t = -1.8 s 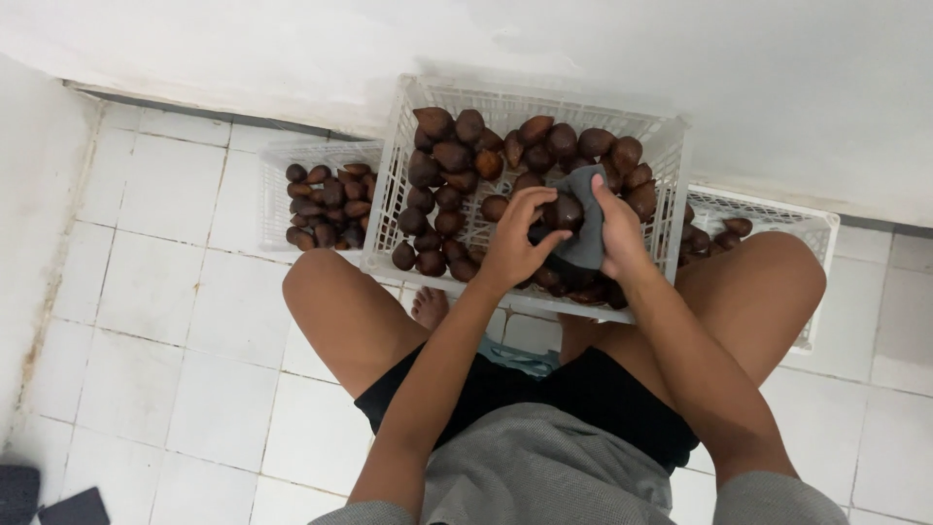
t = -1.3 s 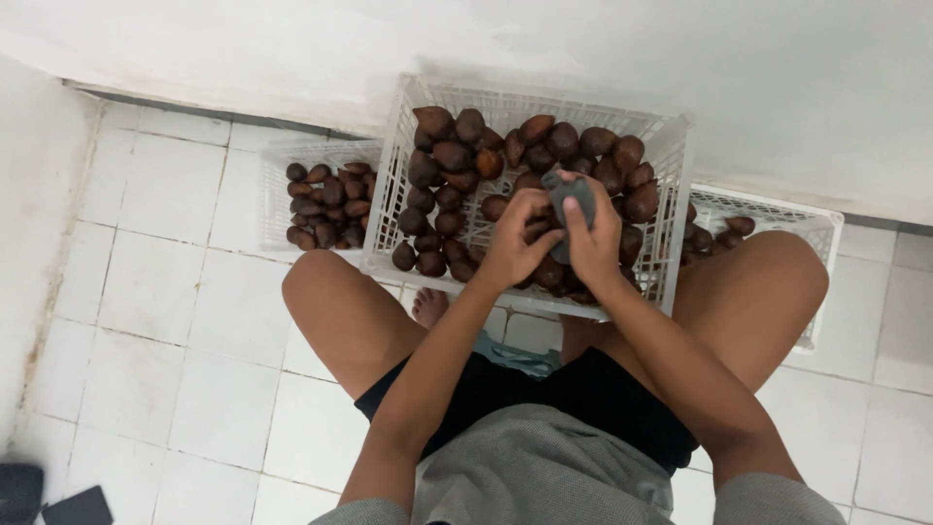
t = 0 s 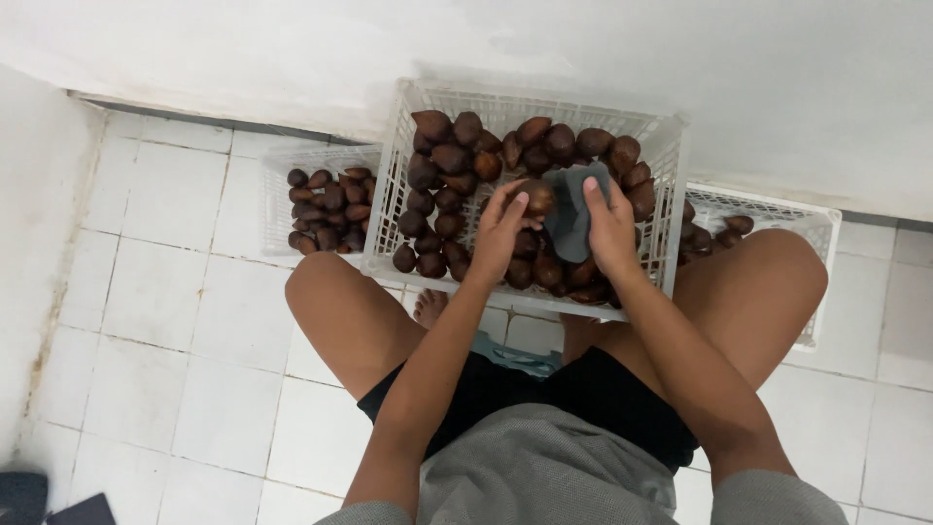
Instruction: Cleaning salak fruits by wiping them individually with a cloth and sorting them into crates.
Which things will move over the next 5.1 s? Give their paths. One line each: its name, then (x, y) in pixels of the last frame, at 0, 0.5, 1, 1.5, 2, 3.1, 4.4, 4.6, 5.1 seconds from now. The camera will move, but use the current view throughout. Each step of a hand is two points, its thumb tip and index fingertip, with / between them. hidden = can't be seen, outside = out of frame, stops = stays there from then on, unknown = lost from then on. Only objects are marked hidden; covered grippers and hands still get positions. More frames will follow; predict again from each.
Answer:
gray cloth: (574, 211) (545, 214) (582, 222) (551, 208) (574, 214) (558, 207) (528, 197) (448, 210) (299, 232)
dark brown salak fruit: (536, 198) (551, 208) (567, 218) (559, 211) (551, 204) (537, 212) (416, 184) (338, 182) (261, 182)
left hand: (527, 194)/(531, 177) (543, 215)/(548, 196) (565, 230)/(578, 200) (539, 209)/(542, 187) (560, 217)/(543, 186) (553, 217)/(546, 194) (429, 200)/(399, 166) (355, 195)/(324, 169) (262, 177)/(260, 179)
right hand: (589, 179)/(581, 169) (534, 226)/(542, 182) (597, 184)/(575, 192) (541, 215)/(550, 176) (578, 181)/(573, 177) (554, 202)/(553, 176) (529, 171)/(529, 155) (440, 190)/(444, 169) (267, 220)/(297, 185)

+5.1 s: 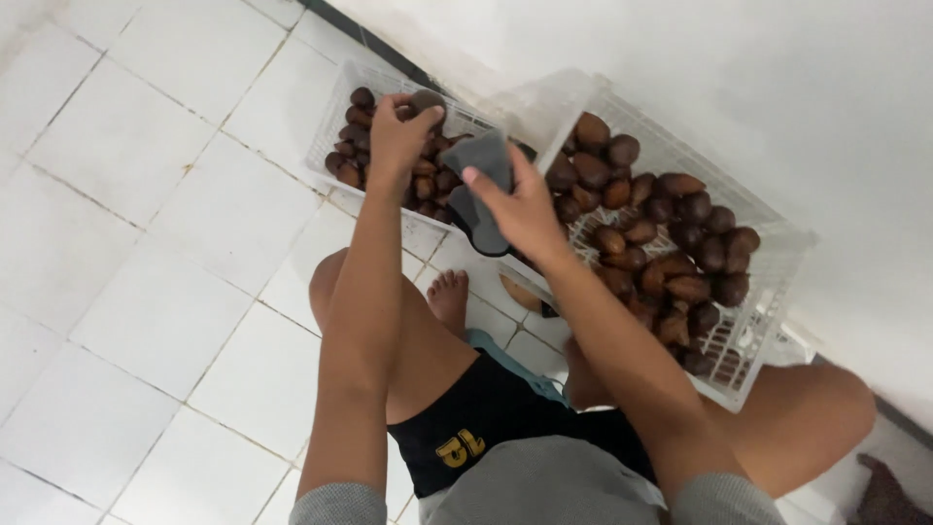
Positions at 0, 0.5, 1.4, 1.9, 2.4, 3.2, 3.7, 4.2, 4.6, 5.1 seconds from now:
gray cloth: (478, 187) (409, 195) (418, 225) (429, 213) (441, 198) (415, 180) (535, 222) (777, 307) (785, 313) (785, 306)
left hand: (438, 102)/(418, 99) (401, 147)/(379, 134) (410, 166)/(395, 143) (415, 157)/(398, 131) (420, 152)/(408, 128) (415, 153)/(399, 136) (464, 149)/(444, 143) (575, 158)/(566, 136) (599, 189)/(601, 182) (590, 177)/(598, 174)
right hand: (472, 162)/(489, 134) (420, 164)/(432, 165) (439, 199)/(427, 212) (453, 198)/(442, 212) (437, 179)/(446, 194) (410, 173)/(426, 161) (541, 229)/(558, 205) (801, 296)/(793, 291) (807, 304)/(815, 296) (803, 299)/(807, 291)

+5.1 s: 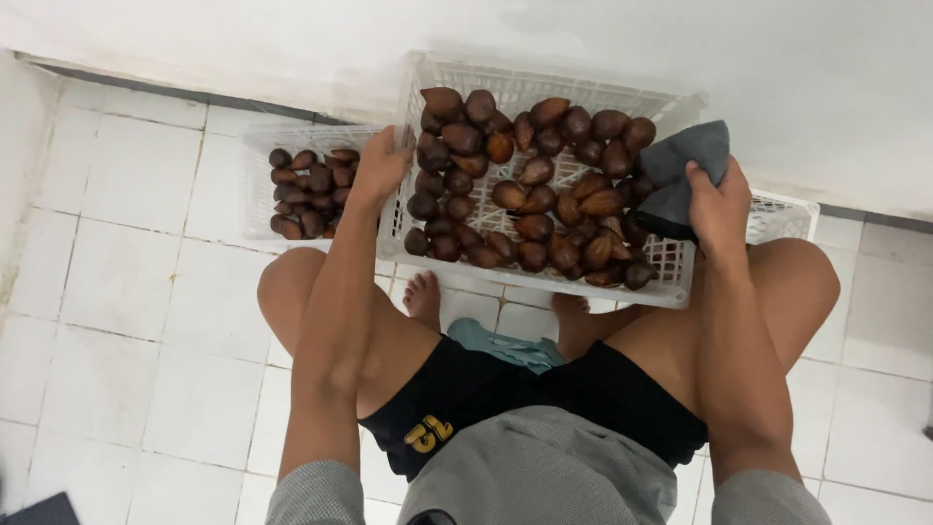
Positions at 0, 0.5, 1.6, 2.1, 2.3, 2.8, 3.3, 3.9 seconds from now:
gray cloth: (682, 176) (680, 163) (675, 165) (632, 143) (576, 159) (606, 146) (605, 146) (589, 149)
large white plastic crate of salak: (544, 182) (544, 182) (542, 163) stops
left hand: (418, 144)/(429, 136) (406, 127)/(422, 114) (415, 125)/(405, 115) (424, 146)/(405, 112) (449, 170)/(445, 137) (498, 199)/(505, 178) (519, 187)/(521, 177) (500, 193)/(506, 171)
right hand: (690, 162)/(701, 151) (696, 145)/(695, 135) (689, 152)/(684, 157) (636, 144)/(646, 130) (587, 157)/(595, 146) (624, 141)/(625, 133) (619, 138)/(621, 128) (600, 144)/(608, 130)

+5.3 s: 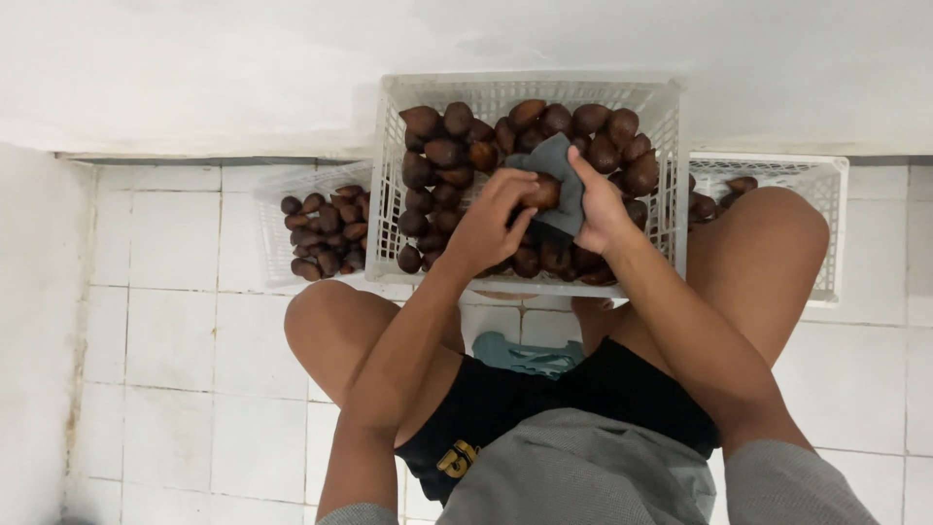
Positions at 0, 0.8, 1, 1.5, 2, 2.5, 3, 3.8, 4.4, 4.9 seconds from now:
gray cloth: (555, 181) (549, 191) (556, 188) (549, 188) (528, 189) (530, 188) (551, 194) (529, 191) (538, 191) (544, 195)
reddish-brown salak fruit: (541, 191) (538, 202) (539, 185) (525, 183) (526, 190) (528, 197) (529, 204) (523, 205) (518, 206) (525, 210)
left hand: (535, 205)/(538, 190) (528, 212)/(540, 200) (528, 199)/(519, 166) (537, 196)/(517, 164) (519, 198)/(518, 167) (516, 193)/(520, 177) (524, 197)/(520, 182) (503, 184)/(516, 178) (515, 187)/(524, 178) (519, 196)/(528, 183)
right hand: (574, 152)/(547, 164) (564, 164)/(539, 176) (581, 156)/(552, 160) (568, 174)/(554, 149) (530, 216)/(523, 172) (537, 205)/(533, 165) (563, 175)/(548, 158) (535, 211)/(531, 170) (548, 192)/(537, 167) (555, 189)/(537, 171)

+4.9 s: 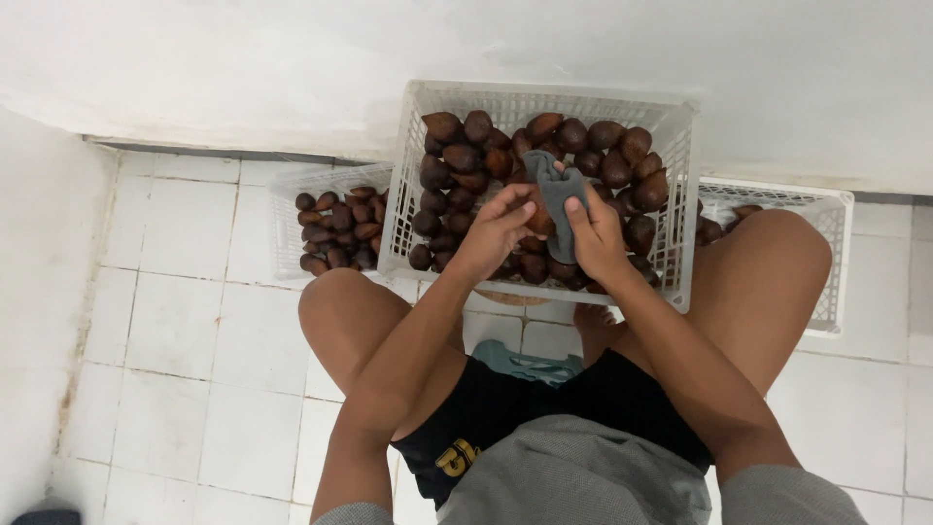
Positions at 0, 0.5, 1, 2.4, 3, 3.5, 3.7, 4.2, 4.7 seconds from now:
reddish-brown salak fruit: (539, 216) (538, 214) (536, 212) (530, 205) (530, 200) (528, 196) (530, 203) (536, 206) (543, 210)
left hand: (534, 201)/(543, 190) (543, 202)/(546, 178) (544, 207)/(550, 188) (516, 182)/(539, 206) (524, 189)/(531, 193) (536, 205)/(530, 187) (539, 213)/(532, 184) (526, 194)/(534, 200) (547, 216)/(548, 193)
right hand: (571, 195)/(554, 178) (552, 214)/(548, 173) (572, 203)/(564, 167) (573, 198)/(553, 184) (568, 202)/(557, 172) (562, 210)/(562, 171) (560, 207)/(558, 173) (549, 221)/(549, 178) (573, 195)/(563, 177)

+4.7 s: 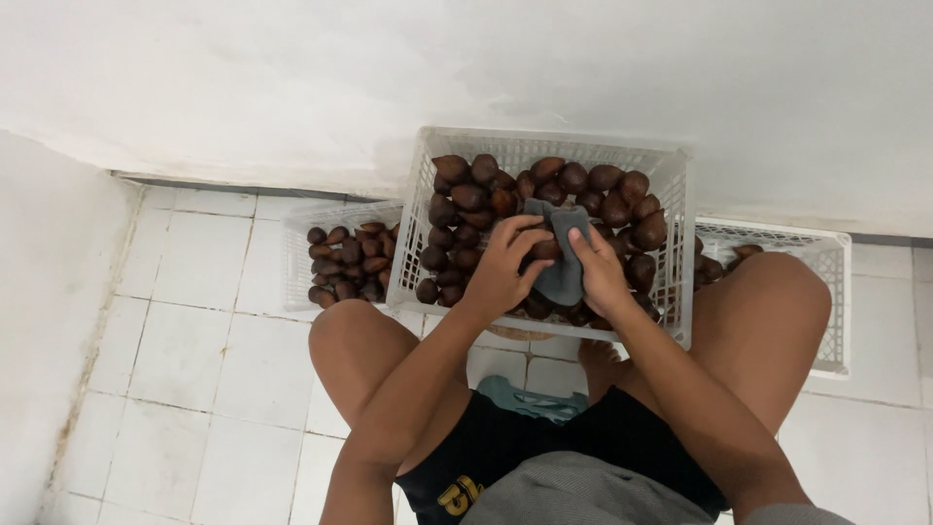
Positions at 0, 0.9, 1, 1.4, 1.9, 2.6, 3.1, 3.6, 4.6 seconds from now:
gray cloth: (563, 254) (569, 250) (568, 243) (560, 239) (575, 254) (579, 256) (558, 250) (579, 266) (565, 241)
left hand: (549, 253)/(551, 232) (559, 258)/(553, 233) (557, 246)/(544, 228) (546, 238)/(544, 235) (564, 258)/(562, 230) (565, 257)/(566, 235) (550, 239)/(552, 247) (566, 266)/(565, 242) (565, 264)/(551, 237)
right hand: (574, 235)/(565, 218) (580, 230)/(571, 215) (578, 236)/(570, 214) (567, 254)/(570, 214) (590, 231)/(580, 217) (591, 236)/(587, 217) (562, 273)/(565, 231) (591, 232)/(582, 222) (573, 256)/(574, 218)

